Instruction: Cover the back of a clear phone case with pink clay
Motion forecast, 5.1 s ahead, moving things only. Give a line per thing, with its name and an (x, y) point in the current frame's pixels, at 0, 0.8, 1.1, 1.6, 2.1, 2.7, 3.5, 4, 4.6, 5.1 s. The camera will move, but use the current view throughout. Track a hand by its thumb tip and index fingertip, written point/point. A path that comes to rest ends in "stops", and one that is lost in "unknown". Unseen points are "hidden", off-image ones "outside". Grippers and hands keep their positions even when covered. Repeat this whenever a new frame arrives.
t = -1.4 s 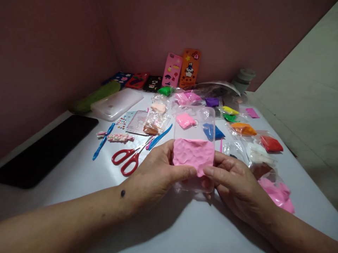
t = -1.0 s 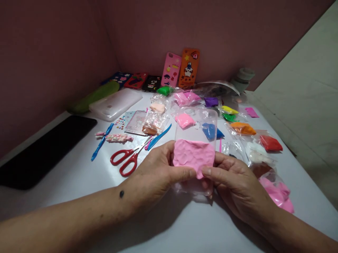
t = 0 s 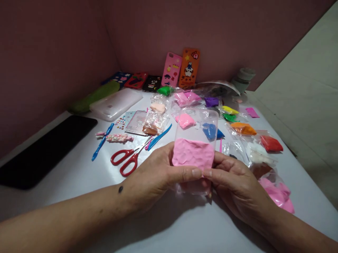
clear phone case with pink clay: (194, 150) (191, 149) (192, 148) (197, 149) (194, 148) (192, 145) stops
left hand: (206, 172)/(204, 153) (209, 171)/(199, 155) (203, 170)/(201, 153) (207, 175)/(207, 156) (200, 172)/(200, 162) (198, 170)/(198, 158) (201, 171)/(199, 160) (198, 168)/(200, 158) (196, 167)/(197, 157) (199, 169)/(202, 158)
right hand: (200, 172)/(196, 164) (195, 170)/(189, 170) (198, 171)/(194, 170) (196, 169)/(198, 178) (198, 169)/(194, 171) (198, 170)/(197, 172) (196, 172)/(193, 175) (199, 175)/(193, 169) (198, 171)/(197, 175) (201, 165)/(197, 168)

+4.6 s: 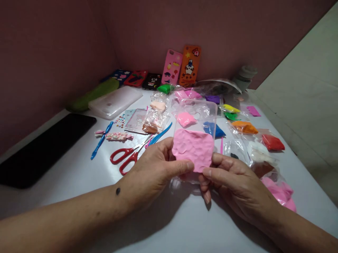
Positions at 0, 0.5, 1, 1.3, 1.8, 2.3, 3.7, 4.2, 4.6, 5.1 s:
clear phone case with pink clay: (194, 141) (194, 142) (198, 144) (199, 143) (198, 143) (202, 146) (205, 149) (201, 151) (200, 152) (206, 152)
left hand: (197, 166)/(199, 155) (200, 168)/(204, 157) (198, 170)/(198, 158) (198, 170)/(197, 158) (198, 171)/(196, 160) (202, 176)/(197, 162) (201, 173)/(199, 166) (203, 174)/(198, 161) (209, 183)/(208, 156) (211, 186)/(212, 162)
right hand: (200, 170)/(198, 174) (202, 163)/(198, 167) (208, 154)/(207, 165) (206, 160)/(199, 155) (203, 170)/(196, 151) (204, 163)/(196, 150) (199, 173)/(191, 161) (203, 173)/(193, 159) (206, 158)/(195, 151) (209, 160)/(199, 155)

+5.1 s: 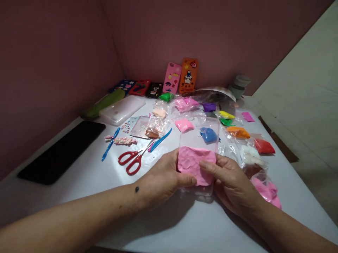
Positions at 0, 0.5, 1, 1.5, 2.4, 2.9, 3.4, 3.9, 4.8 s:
left hand: (201, 182)/(203, 163) (196, 170)/(192, 162) (199, 174)/(194, 166) (195, 171)/(192, 160) (201, 179)/(199, 160) (196, 175)/(193, 160) (196, 169)/(191, 162) (195, 175)/(191, 158) (193, 171)/(191, 154)
right hand: (199, 161)/(192, 157) (197, 163)/(191, 157) (197, 165)/(198, 161) (197, 165)/(189, 154) (197, 163)/(193, 161) (198, 162)/(192, 156) (197, 162)/(193, 157) (198, 160)/(192, 152) (198, 162)/(192, 155)

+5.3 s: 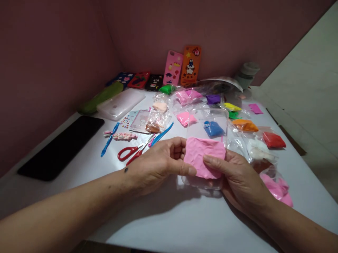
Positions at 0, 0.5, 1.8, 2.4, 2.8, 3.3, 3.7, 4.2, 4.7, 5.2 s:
clear phone case with pink clay: (205, 147) (204, 148) (201, 150) (200, 151) (202, 149) (208, 151) (210, 148) (211, 146) stops
left hand: (202, 171)/(198, 151) (197, 161)/(195, 146) (203, 164)/(195, 157) (200, 152)/(196, 153) (203, 175)/(204, 152) (204, 167)/(200, 156) (207, 175)/(206, 149) (201, 163)/(198, 159) (204, 170)/(203, 152) (207, 179)/(203, 154)
right hand: (202, 156)/(194, 149) (201, 158)/(193, 149) (198, 161)/(192, 157) (199, 160)/(191, 157) (203, 155)/(195, 151) (199, 163)/(198, 165) (200, 160)/(196, 155) (202, 156)/(199, 151) (204, 152)/(201, 148) (204, 155)/(202, 150)

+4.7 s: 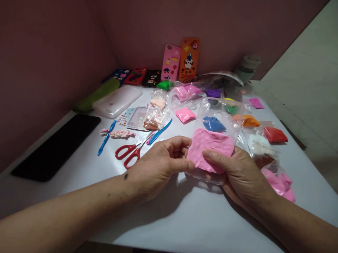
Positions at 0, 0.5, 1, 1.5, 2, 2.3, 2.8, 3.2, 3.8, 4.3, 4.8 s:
clear phone case with pink clay: (212, 141) (213, 142) (210, 145) (211, 143) (213, 141) (214, 141) (213, 142) (211, 143) (211, 144) (206, 141) (198, 145)
left hand: (205, 167)/(204, 149) (207, 176)/(204, 151) (211, 171)/(209, 155) (211, 176)/(207, 151) (206, 166)/(198, 155) (209, 170)/(199, 152) (208, 164)/(206, 156) (211, 173)/(208, 157) (211, 166)/(213, 154) (203, 154)/(204, 152) (204, 159)/(203, 160)
right hand: (204, 149)/(201, 144) (204, 151)/(202, 146) (200, 154)/(197, 153) (202, 151)/(199, 145) (205, 147)/(203, 143) (206, 147)/(205, 144) (204, 149)/(201, 144) (201, 153)/(198, 146) (202, 152)/(201, 149) (203, 154)/(198, 154) (192, 170)/(193, 167)

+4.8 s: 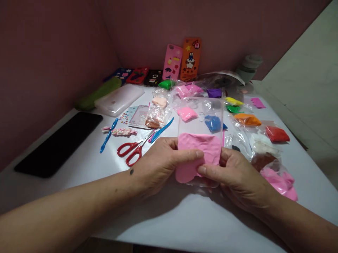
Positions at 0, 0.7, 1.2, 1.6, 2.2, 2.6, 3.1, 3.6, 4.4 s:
clear phone case with pink clay: (200, 142) (196, 142) (194, 141) (192, 140) stops
left hand: (206, 155)/(205, 157) (206, 155)/(204, 153) (203, 153)/(203, 152) (202, 150)/(200, 150) (204, 151)/(201, 152) (202, 149)/(200, 149) (204, 149)/(203, 152) (203, 148)/(201, 148) (202, 148)/(200, 149)
right hand: (195, 167)/(195, 164) (192, 166)/(192, 176) (191, 175)/(193, 179) (191, 179)/(193, 177) (188, 175)/(193, 178) (189, 175)/(190, 174) (188, 174)/(190, 173) (191, 177)/(188, 166) (189, 175)/(185, 159)

